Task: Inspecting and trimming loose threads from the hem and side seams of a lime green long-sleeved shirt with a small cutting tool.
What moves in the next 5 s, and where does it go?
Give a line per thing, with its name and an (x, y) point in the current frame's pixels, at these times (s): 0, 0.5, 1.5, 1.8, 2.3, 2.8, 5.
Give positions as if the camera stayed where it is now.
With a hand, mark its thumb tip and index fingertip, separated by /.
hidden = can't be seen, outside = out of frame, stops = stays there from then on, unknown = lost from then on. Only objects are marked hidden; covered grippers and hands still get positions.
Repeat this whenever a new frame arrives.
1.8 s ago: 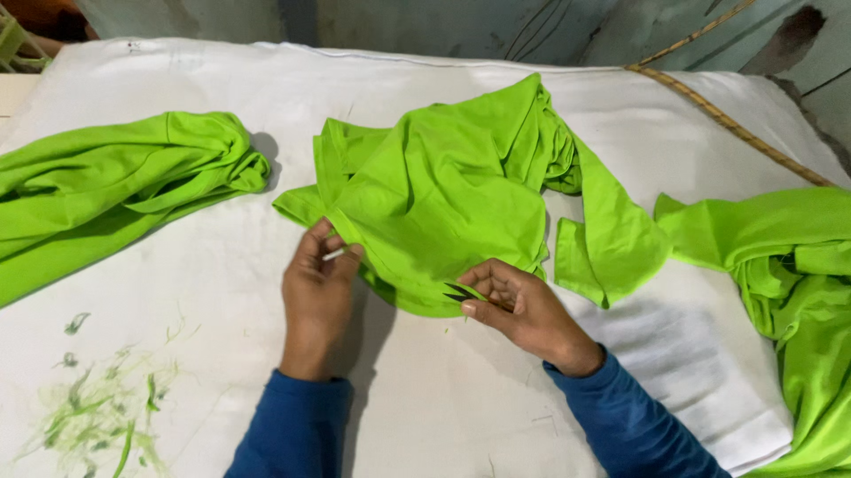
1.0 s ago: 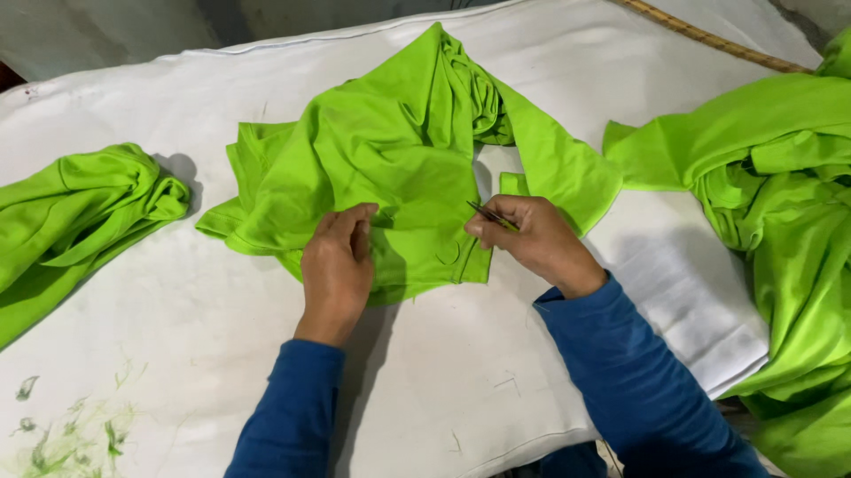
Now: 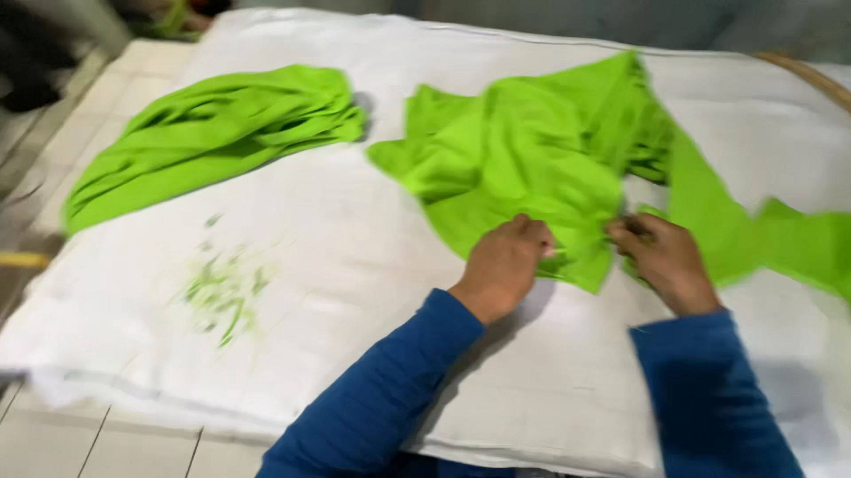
lime green long-sleeved shirt: (539, 166) (524, 170) (570, 218) (588, 215) (566, 208) (555, 232) (700, 181)
left hand: (542, 252)/(546, 252) (185, 283)/(203, 262) (546, 245)/(550, 223) (534, 348)/(541, 343) (598, 213)/(587, 212) (505, 164)/(504, 172) unknown
right hand: (610, 229)/(612, 235) (603, 226)/(603, 223) (613, 308)/(594, 301) (700, 183)/(749, 140) (632, 241)/(632, 255) (709, 235)/(701, 241) outside

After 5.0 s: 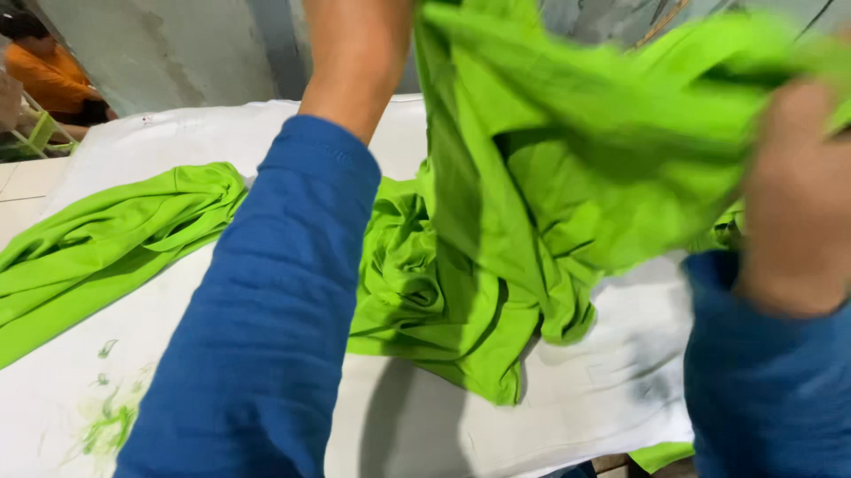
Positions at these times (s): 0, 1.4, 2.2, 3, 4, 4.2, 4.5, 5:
lime green long-sleeved shirt: (532, 186) (420, 217) (409, 243) (412, 238) stops
small thread snips: hidden hidden (470, 234) (456, 246) (432, 241) (440, 241) (438, 241) (459, 232)
right hand: (747, 121)/(740, 86) (521, 210)/(526, 203) (452, 232)/(445, 222) (429, 264)/(441, 233) (427, 245)/(427, 237) (432, 244)/(433, 238) (433, 249)/(436, 238) (448, 245)/(448, 225)

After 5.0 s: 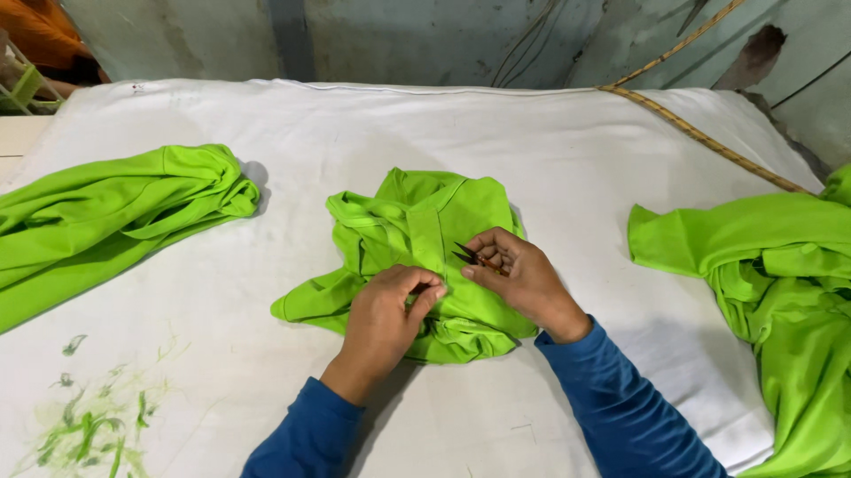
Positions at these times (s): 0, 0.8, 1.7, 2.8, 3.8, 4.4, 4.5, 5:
small thread snips: (477, 259) (451, 285) (449, 285) (443, 296) (428, 293) (436, 309) (438, 309) (439, 271)
left hand: (441, 290)/(436, 286) (423, 282)/(425, 284) (61, 442)/(3, 422) (394, 326)/(396, 329) (291, 346)/(290, 339) (389, 276)/(395, 253) (400, 267)/(402, 248) (403, 266)/(405, 267)
right hand: (464, 272)/(465, 250) (447, 295)/(443, 282) (449, 298)/(447, 285) (433, 308)/(438, 284) (420, 298)/(418, 289) (433, 301)/(425, 299) (436, 302)/(429, 300) (397, 232)/(409, 205)

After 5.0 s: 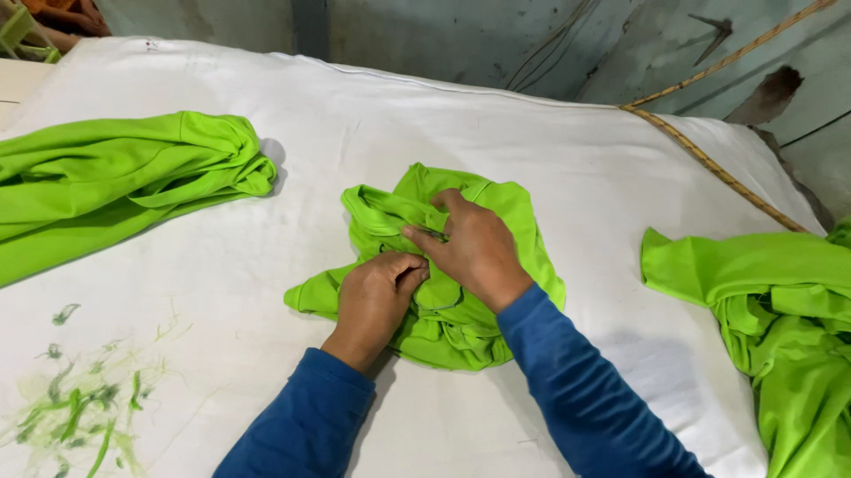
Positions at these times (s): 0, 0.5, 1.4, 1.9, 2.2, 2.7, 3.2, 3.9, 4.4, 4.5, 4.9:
lime green long-sleeved shirt: (432, 266) (429, 262) (426, 259) (448, 262) (457, 264) (452, 262) (448, 266) (453, 270) (454, 266) (454, 263) (448, 262)
small thread snips: (464, 277) (470, 238) (493, 281) (531, 402) (530, 330) (489, 331) (498, 332) (497, 328) (508, 327) stops
left hand: (425, 267)/(427, 268) (424, 272)/(424, 276) (457, 301)/(455, 312) (460, 319)/(453, 332) (464, 317)/(468, 318) (463, 311)/(466, 310) (381, 323)/(384, 320) (101, 367)/(90, 364) (428, 266)/(417, 240) (416, 274)/(405, 244) (458, 303)/(469, 292)
right hand: (425, 232)/(438, 206) (449, 244)/(440, 226) (518, 294)/(475, 241) (539, 405)/(500, 360) (511, 346)/(511, 305) (487, 335)/(485, 324) (490, 339)/(491, 326) (486, 345)/(493, 321) (494, 339)/(496, 311) stops

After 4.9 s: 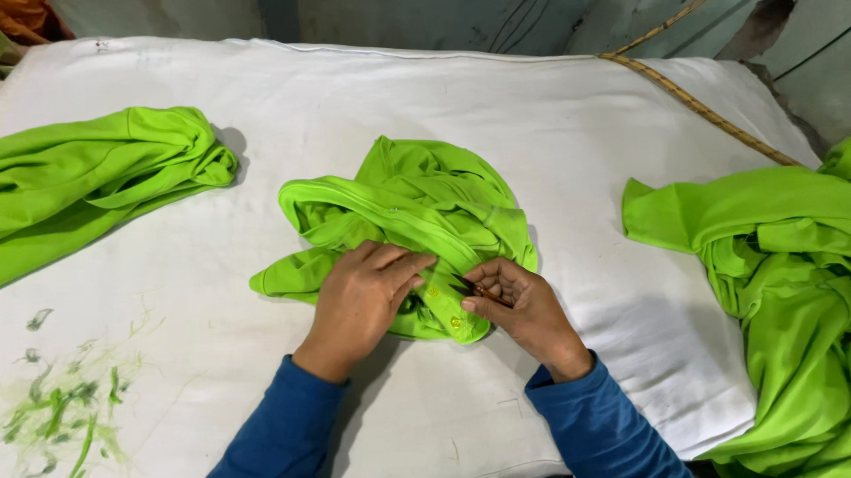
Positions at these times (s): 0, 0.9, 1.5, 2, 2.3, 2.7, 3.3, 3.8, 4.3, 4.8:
lime green long-sleeved shirt: (410, 232) (407, 232) (404, 235) (416, 231) (411, 231) (403, 234) (410, 253) (413, 249) (414, 248) (405, 249)
small thread snips: (476, 289) (470, 297) (467, 300) (494, 293) (463, 275) (447, 274) (482, 286) (489, 289) (470, 312) (464, 313)
left hand: (420, 273)/(430, 261) (421, 265)/(415, 268) (421, 271)/(417, 276) (399, 251)/(411, 258) (378, 241)/(391, 249) (402, 239)/(398, 244) (445, 366)/(450, 366) (393, 322)/(409, 329) (392, 328)/(409, 330) (391, 334)/(406, 335)
right hand: (462, 303)/(465, 278) (461, 306)/(458, 287) (459, 308)/(458, 293) (481, 304)/(483, 281) (459, 288)/(456, 266) (438, 278)/(429, 243) (454, 290)/(451, 279) (461, 298)/(472, 281) (468, 324)/(470, 306) (460, 319)/(461, 305)

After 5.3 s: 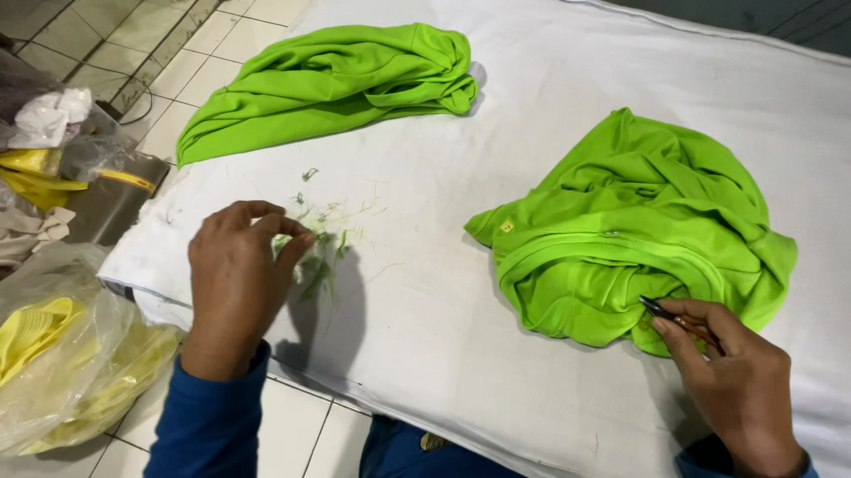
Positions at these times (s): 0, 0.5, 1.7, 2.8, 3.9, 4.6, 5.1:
lime green long-sleeved shirt: (632, 232) (636, 234) (646, 219) (655, 218) (644, 225) (637, 227) (648, 216)
small thread snips: (668, 316) (718, 316) (698, 266) (694, 283) (686, 283) (722, 279) (733, 278)
left hand: (313, 242)/(303, 235) (329, 218)/(325, 185) (666, 292)/(662, 279) (647, 271)/(635, 272) (438, 259)/(445, 265) (464, 245)/(460, 240) (660, 247)/(654, 208)
right hand: (658, 326)/(668, 307) (685, 327)/(705, 292) (682, 264)/(664, 270) (683, 291)/(701, 264) (675, 289)/(682, 276) (700, 286)/(719, 261) (699, 278)/(718, 247)

